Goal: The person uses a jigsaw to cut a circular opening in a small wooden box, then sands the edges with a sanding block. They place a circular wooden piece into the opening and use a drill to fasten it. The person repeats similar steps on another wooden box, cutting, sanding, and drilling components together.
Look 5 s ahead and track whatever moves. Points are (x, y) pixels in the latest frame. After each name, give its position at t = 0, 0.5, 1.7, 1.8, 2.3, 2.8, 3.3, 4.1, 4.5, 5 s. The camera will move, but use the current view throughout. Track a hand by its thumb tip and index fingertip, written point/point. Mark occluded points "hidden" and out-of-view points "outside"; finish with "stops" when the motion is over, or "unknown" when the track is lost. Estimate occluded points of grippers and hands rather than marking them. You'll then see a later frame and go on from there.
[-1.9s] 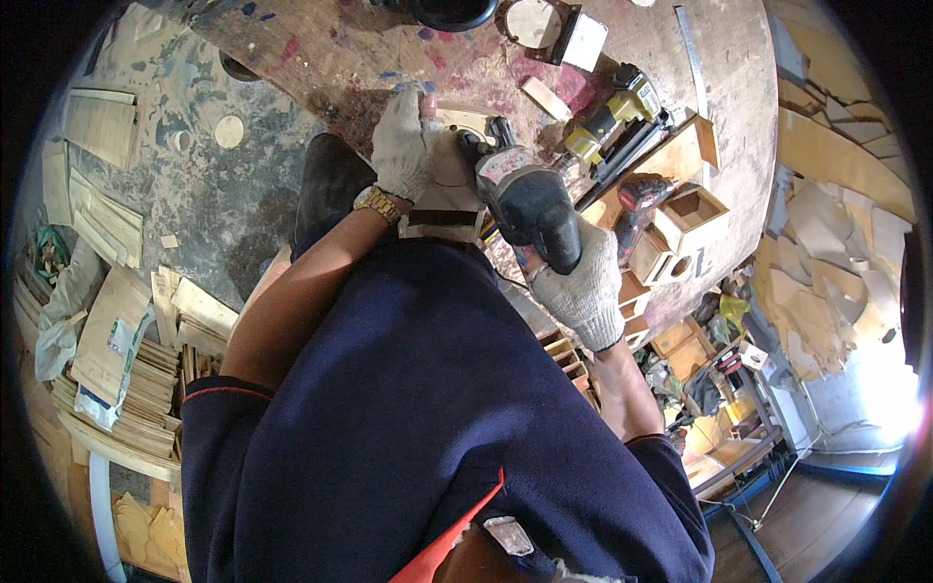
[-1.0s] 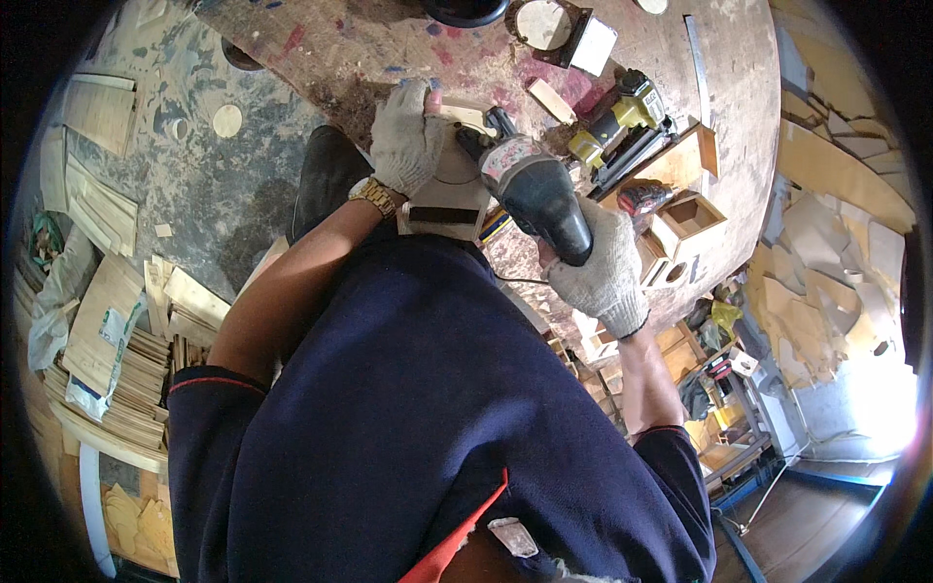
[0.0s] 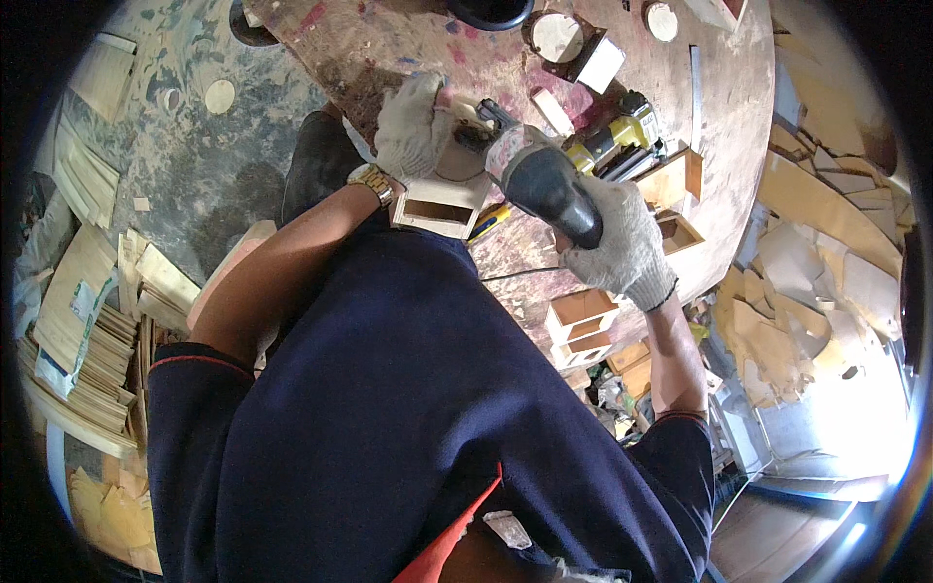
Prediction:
blue and black jigsaw: (534, 173) (528, 167) (516, 166) (517, 166) (526, 161) (517, 157) (523, 177) (515, 300) (500, 288) (500, 269)
wooden box with round hole and slot: (446, 178) (449, 177) (450, 185) (451, 185) (452, 178) (450, 178) (452, 173) (468, 134) stops
round black plastic port tube: (488, 10) (488, 10) (488, 10) (488, 10) (488, 10) (488, 10) (488, 10) outside (523, 108) (503, 127)
left hand: (449, 95)/(438, 82) (450, 94)/(442, 82) (449, 96)/(444, 96) (450, 96)/(444, 95) (448, 109)/(447, 78) (453, 92)/(447, 78) (446, 87)/(441, 78) (471, 18)/outside (476, 105)/(549, 48) (456, 140)/(526, 84)
right hand: (563, 241)/(577, 208) (574, 224)/(577, 191) (574, 231)/(569, 174) (573, 231)/(569, 174) (577, 229)/(577, 178) (571, 222)/(568, 164) (574, 233)/(575, 183) (511, 324)/(511, 305) (506, 313)/(503, 294) (505, 293)/(504, 275)

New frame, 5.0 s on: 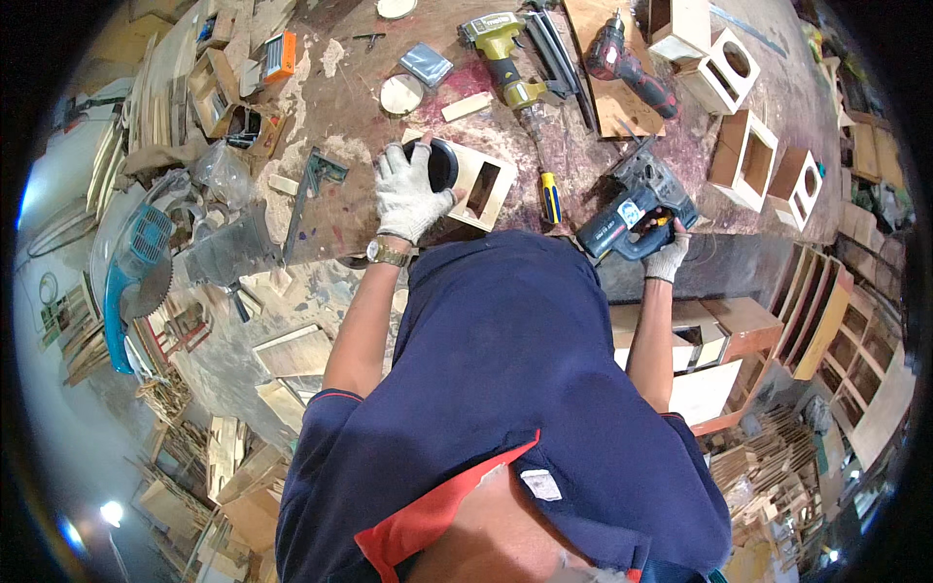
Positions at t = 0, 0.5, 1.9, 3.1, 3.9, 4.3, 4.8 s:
round black plastic port tube: (434, 165) (434, 162) (421, 170) (424, 169) (372, 139) (337, 193) (341, 193)
rectangular black plastic port: (426, 64) (426, 64) (497, 175) (480, 192) (481, 190) stops
left hand: (458, 191)/(423, 131) (457, 182)/(418, 144) (414, 156)/(407, 142) (420, 149)/(410, 137) (364, 137)/(353, 127) (338, 201)/(336, 203) (355, 203)/(331, 214)
right hand: (679, 220)/(664, 207) (671, 205)/(697, 215) (520, 166)/(515, 161) (480, 169)/(474, 161) (483, 212)/(488, 156) (480, 210)/(485, 157) (502, 221)/(498, 152)

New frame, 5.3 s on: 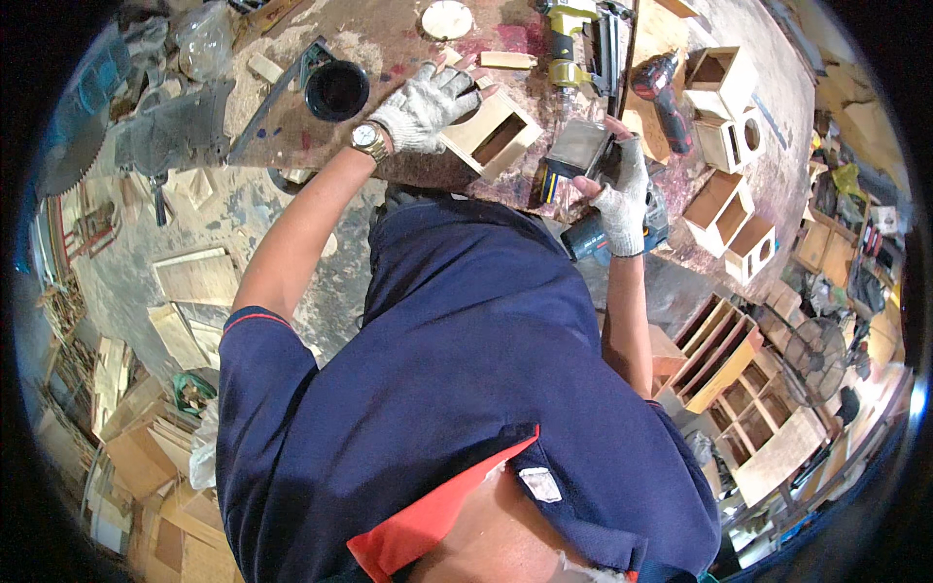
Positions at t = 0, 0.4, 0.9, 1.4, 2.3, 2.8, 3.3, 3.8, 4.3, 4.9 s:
blue and black jigsaw: (620, 226) (620, 226) (620, 226) (616, 217) (594, 198) (469, 210) (451, 223) (446, 222) stops
wooden box with round hole and slot: (480, 125) (476, 127) (457, 140) (449, 131) (466, 152) (478, 148) (493, 130) stops
rectangular black plastic port: (580, 150) (608, 170) (598, 151) (600, 142) stops
left hand: (440, 130)/(497, 84) (449, 169)/(481, 93) (435, 159)/(476, 109) (415, 114)/(407, 70) (440, 111)/(431, 91) (445, 113)/(444, 102) (449, 100)/(447, 95) stops
right hand: (568, 179)/(605, 123) (599, 190)/(627, 147) (579, 167)/(616, 136) (670, 219)/(652, 210) (639, 268)/(644, 218) (545, 234)/(531, 191) (546, 220)/(527, 189) (543, 225)/(522, 182) (541, 218)/(520, 185) (536, 218)/(517, 186)

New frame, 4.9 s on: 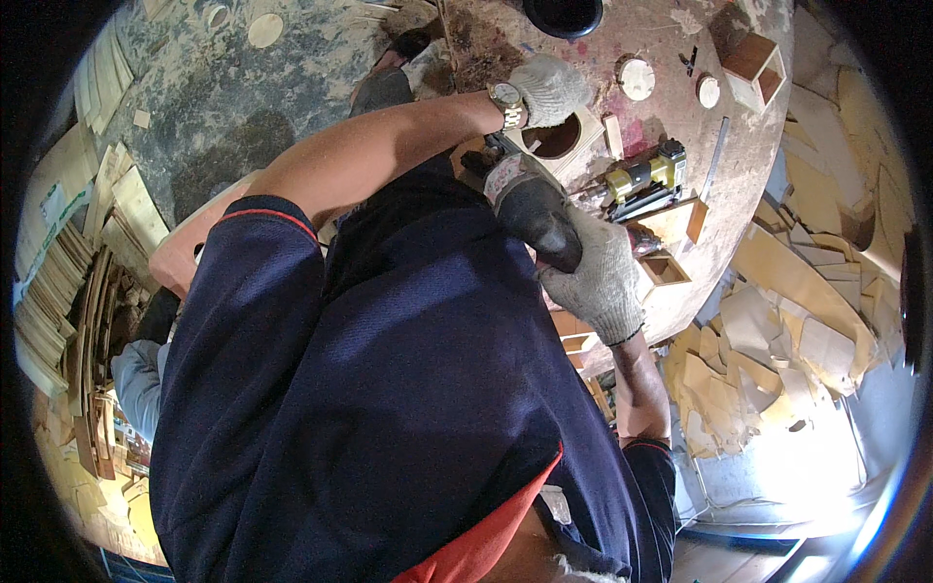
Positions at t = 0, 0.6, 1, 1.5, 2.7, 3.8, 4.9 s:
blue and black jigsaw: (529, 204) (527, 208) (575, 265) (565, 333) (570, 244) (554, 228) (576, 244)
wooden box with round hole and slot: (545, 146) (546, 144) (521, 139) (490, 126) (536, 138) (546, 140) (540, 133)
left hand: (561, 98)/(560, 96) (556, 98)/(556, 93) (543, 92)/(547, 85) (525, 81)/(524, 67) (562, 92)/(560, 85) (563, 97)/(563, 88) (559, 95)/(555, 86)
right hand: (547, 261)/(558, 226) (542, 261)/(555, 226) (576, 321)/(593, 292) (560, 358)/(563, 348) (560, 300)/(574, 263) (553, 285)/(562, 247) (561, 299)/(574, 263)

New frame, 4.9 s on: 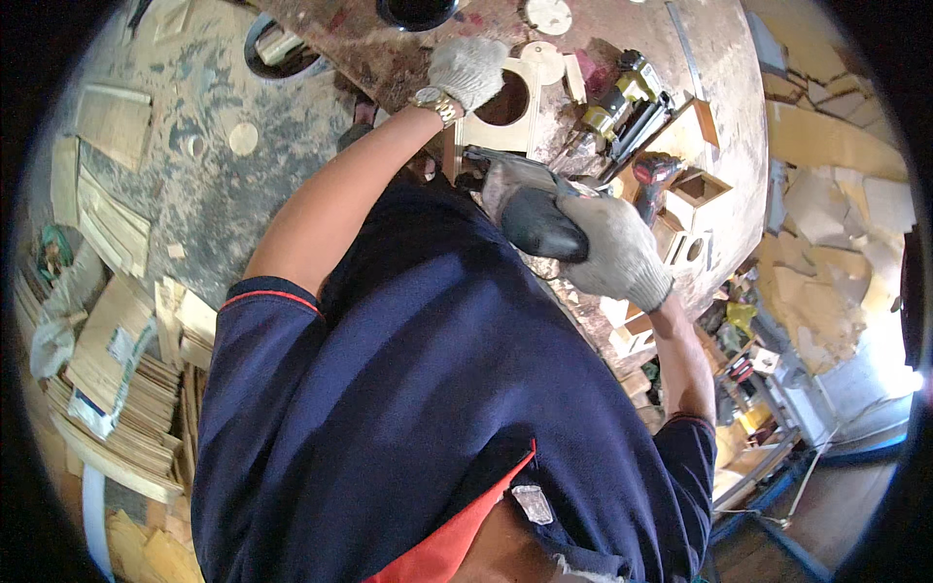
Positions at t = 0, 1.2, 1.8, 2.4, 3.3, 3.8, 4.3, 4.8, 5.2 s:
blue and black jigsaw: (531, 204) (554, 263) (580, 275) stops
wooden box with round hole and slot: (499, 114) (471, 92) (481, 98) (489, 101) (483, 103) (493, 101) (503, 106) (473, 108) (472, 107)
rectangular black plastic port: (590, 193) (590, 193) (598, 195) (568, 133) (544, 130) (556, 128) (604, 172) (589, 186) (595, 185)
left hand: (493, 71)/(486, 65) (444, 61)/(428, 45) (443, 84)/(420, 59) (444, 72)/(436, 34) (531, 128)/(505, 114) (540, 128)/(516, 114) (531, 121)/(529, 109) (470, 160)/(487, 149) (481, 166)/(483, 157)
right hand: (569, 263)/(568, 222) (566, 293)/(565, 279) (568, 186)/(597, 202) (527, 143)/(570, 123) (525, 150)/(524, 142) (533, 152)/(531, 142) (599, 172)/(566, 159) (590, 194)/(554, 181) (597, 194)/(560, 179)

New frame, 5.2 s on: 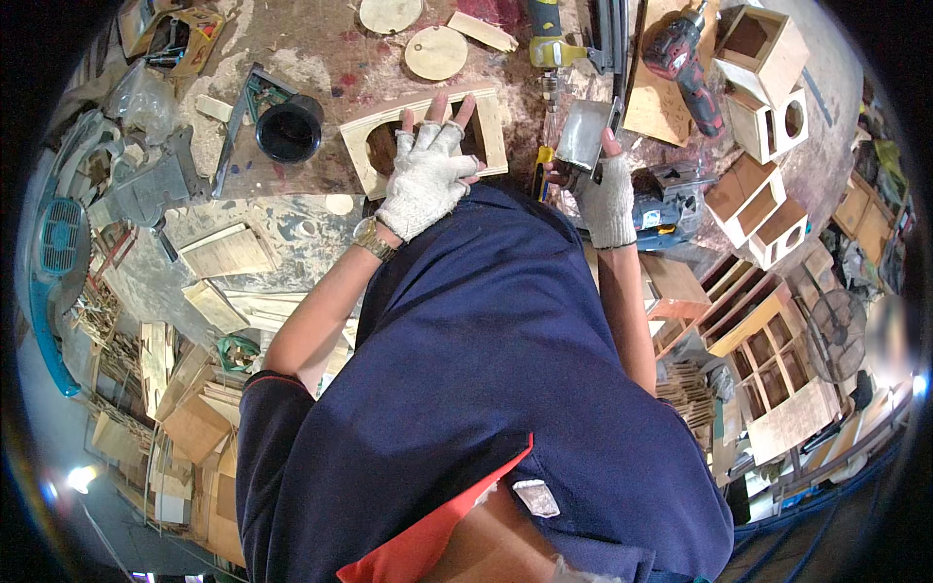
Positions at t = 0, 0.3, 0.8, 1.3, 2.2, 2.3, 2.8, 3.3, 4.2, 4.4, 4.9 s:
wooden box with round hole and slot: (426, 138) (427, 139) (423, 141) (423, 140) (427, 134) (430, 132) (426, 132) (430, 119) stops
rectangular black plastic port: (588, 136) (587, 143) (489, 132) (476, 120) (473, 136) stops
left hand: (475, 180)/(470, 173) (476, 178)/(469, 171) (431, 149)/(440, 88) (429, 137)/(426, 83) (430, 129)/(430, 82) (437, 129)/(426, 92) (431, 130)/(420, 82) (474, 151)/(464, 70) (472, 163)/(471, 81) (476, 163)/(464, 76) (470, 158)/(469, 77)
right hand: (612, 130)/(569, 131) (618, 137)/(566, 133) (490, 136)/(511, 145) (473, 127)/(504, 118) (502, 58)/(508, 26) (494, 39)/outside (457, 27)/(469, 0) (515, 116)/(506, 89) (512, 124)/(501, 93) stops

